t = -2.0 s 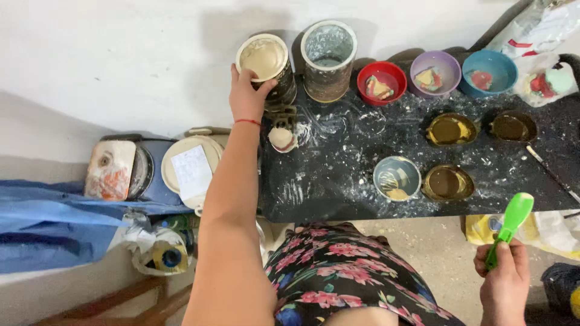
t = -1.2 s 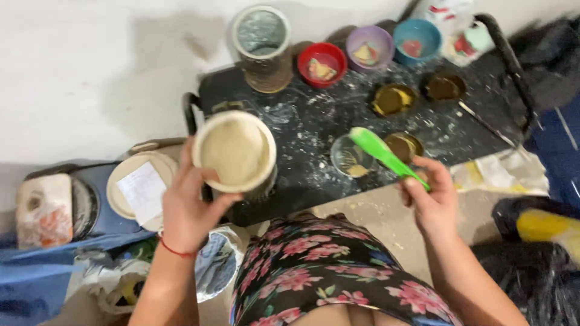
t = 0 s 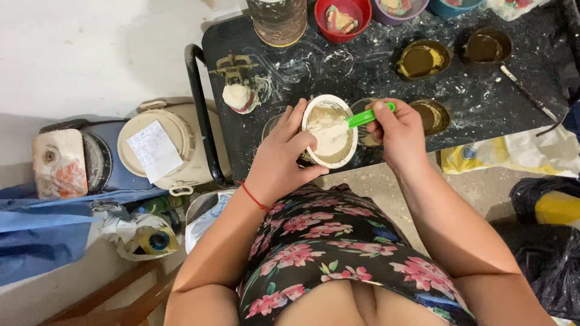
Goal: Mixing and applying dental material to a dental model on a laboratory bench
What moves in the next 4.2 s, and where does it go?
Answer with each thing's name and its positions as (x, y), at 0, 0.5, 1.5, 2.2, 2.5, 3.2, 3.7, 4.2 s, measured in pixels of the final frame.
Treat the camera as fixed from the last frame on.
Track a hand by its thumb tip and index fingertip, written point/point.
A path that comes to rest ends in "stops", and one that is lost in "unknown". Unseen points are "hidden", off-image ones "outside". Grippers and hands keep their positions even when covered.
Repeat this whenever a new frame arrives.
green plastic spatula: (361, 119) (407, 109) (351, 126) (407, 109) (387, 120) (351, 127) (369, 120) (392, 121)
right hand: (377, 104)/(369, 106) (440, 95)/(429, 96) (374, 107)/(367, 109) (439, 97)/(430, 97) (397, 139)/(394, 131) (364, 117)/(358, 115) (392, 108)/(385, 108) (399, 124)/(398, 116)

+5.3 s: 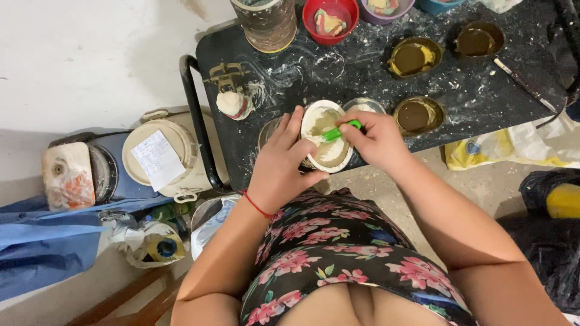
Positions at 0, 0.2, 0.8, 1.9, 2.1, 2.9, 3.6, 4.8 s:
worn dark canister of beige plaster powder: (313, 138) (312, 137) (307, 132) (286, 142) (267, 135) (191, 22) (202, 32) (202, 32)
green plastic spatula: (336, 132) (348, 126) (406, 106) (386, 124) (380, 123) (357, 138) stops
red bowl holding a dental model: (330, 20) (330, 20) (330, 20) (330, 20) (330, 20) (322, 4) (359, 30) (371, 91)
left hand: (324, 174)/(310, 153) (324, 173)/(308, 153) (316, 165)/(294, 150) (293, 177)/(272, 164) (275, 174)/(250, 161) (204, 42)/(182, 38) (235, 64)/(196, 27) (312, 155)/(311, 139)
right hand: (344, 126)/(339, 120) (363, 112)/(358, 109) (436, 96)/(428, 95) (382, 115)/(382, 114) (378, 113)/(376, 116) (335, 52)/(342, 28) (370, 74)/(381, 60) (383, 119)/(394, 108)

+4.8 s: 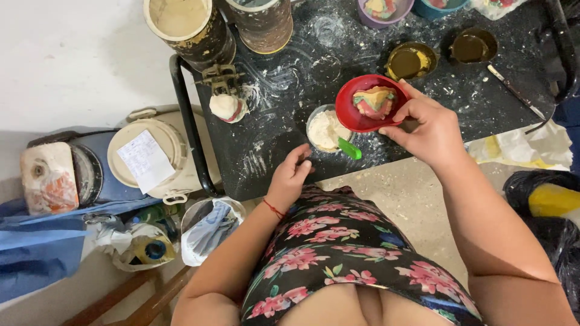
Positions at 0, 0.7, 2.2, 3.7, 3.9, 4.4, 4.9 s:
green plastic spatula: (348, 148) (348, 148) (351, 151) (357, 118) (349, 131) stops
red bowl holding a dental model: (372, 103) (364, 102) (330, 25) stops
left hand: (307, 163)/(307, 146) (314, 170)/(313, 154) (330, 157)/(308, 102) (337, 154)/(323, 109) stops
right hand: (381, 129)/(393, 118) (379, 127)/(389, 117) (337, 155)/(333, 135) (340, 128)/(339, 121) (334, 141)/(329, 134) stops

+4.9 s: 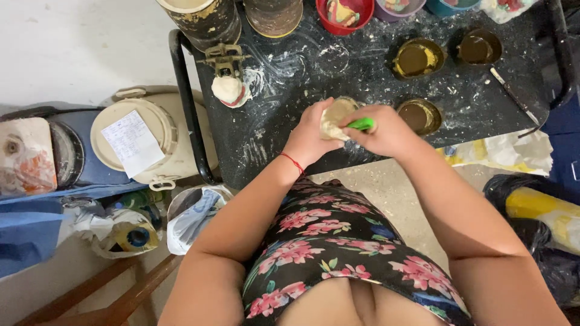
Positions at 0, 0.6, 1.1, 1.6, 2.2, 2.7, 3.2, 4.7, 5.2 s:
green plastic spatula: (358, 124) (350, 122) (351, 126) (355, 130) (344, 118) (341, 119) (373, 106) (377, 130) (365, 135)
small translucent mixing cup: (340, 120) (339, 119) (339, 118) (340, 118) (336, 117) (336, 118) (337, 119) (356, 118) (353, 120)
left hand: (344, 143)/(331, 101) (343, 142)/(331, 103) (344, 144)/(332, 101) (344, 144)/(331, 100) (347, 145)/(333, 99) (344, 147)/(332, 100) (336, 146)/(311, 91) (341, 105)/(341, 86) (333, 102)/(345, 86)
right hand: (344, 133)/(341, 128) (334, 132)/(330, 125) (338, 134)/(335, 128) (342, 135)/(338, 129) (330, 129)/(326, 121) (329, 124)/(325, 120) (376, 102)/(373, 98) (383, 138)/(399, 141) (374, 138)/(382, 144)

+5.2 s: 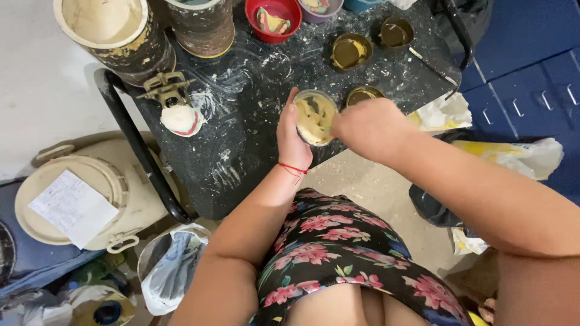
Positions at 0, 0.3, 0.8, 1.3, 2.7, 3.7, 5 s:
green plastic spatula: (332, 129) (334, 121) (337, 107) (366, 106) (417, 82) (382, 105) (394, 87)
small translucent mixing cup: (314, 118) (313, 117) (325, 119) (333, 106) (348, 92) (330, 89) (381, 110)
left hand: (292, 105)/(298, 88) (290, 103)/(298, 89) (301, 102)/(314, 90) (310, 92)/(319, 80) (321, 75)/(355, 68) (305, 82)/(319, 69) (363, 103)/(369, 87)
right hand: (340, 129)/(349, 132) (344, 128)/(355, 137) (350, 102)/(357, 109) (382, 103)/(386, 105) (426, 100)/(418, 95) (388, 123)/(379, 121) (408, 68)/(419, 67)

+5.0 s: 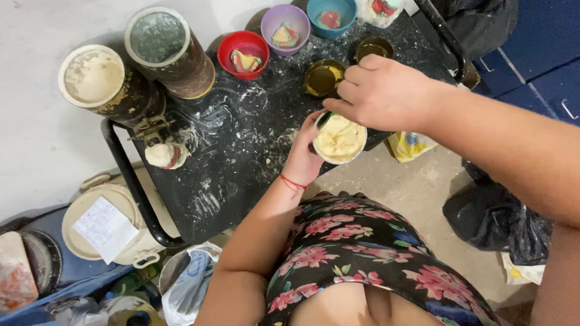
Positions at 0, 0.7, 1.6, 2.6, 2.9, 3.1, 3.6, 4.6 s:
green plastic spatula: (324, 120) (332, 108) hidden (369, 133) (373, 136) (380, 108) (347, 112) (321, 131)
small translucent mixing cup: (339, 137) (321, 127) (326, 124) (334, 130) (314, 134) (276, 131) (257, 156) (295, 132)
left hand: (317, 131)/(326, 115) (294, 119)/(308, 103) (303, 115)/(311, 100) (312, 114)/(323, 106) (285, 122)/(301, 112) (247, 128)/(260, 112) (226, 160)/(239, 147) (282, 126)/(274, 113)
right hand: (334, 100)/(344, 99) (342, 106)/(353, 107) (354, 115)/(357, 129) (387, 136)/(382, 132) (387, 134)/(386, 139) (390, 110)/(385, 120) (356, 115)/(351, 124) (337, 139)/(346, 140)

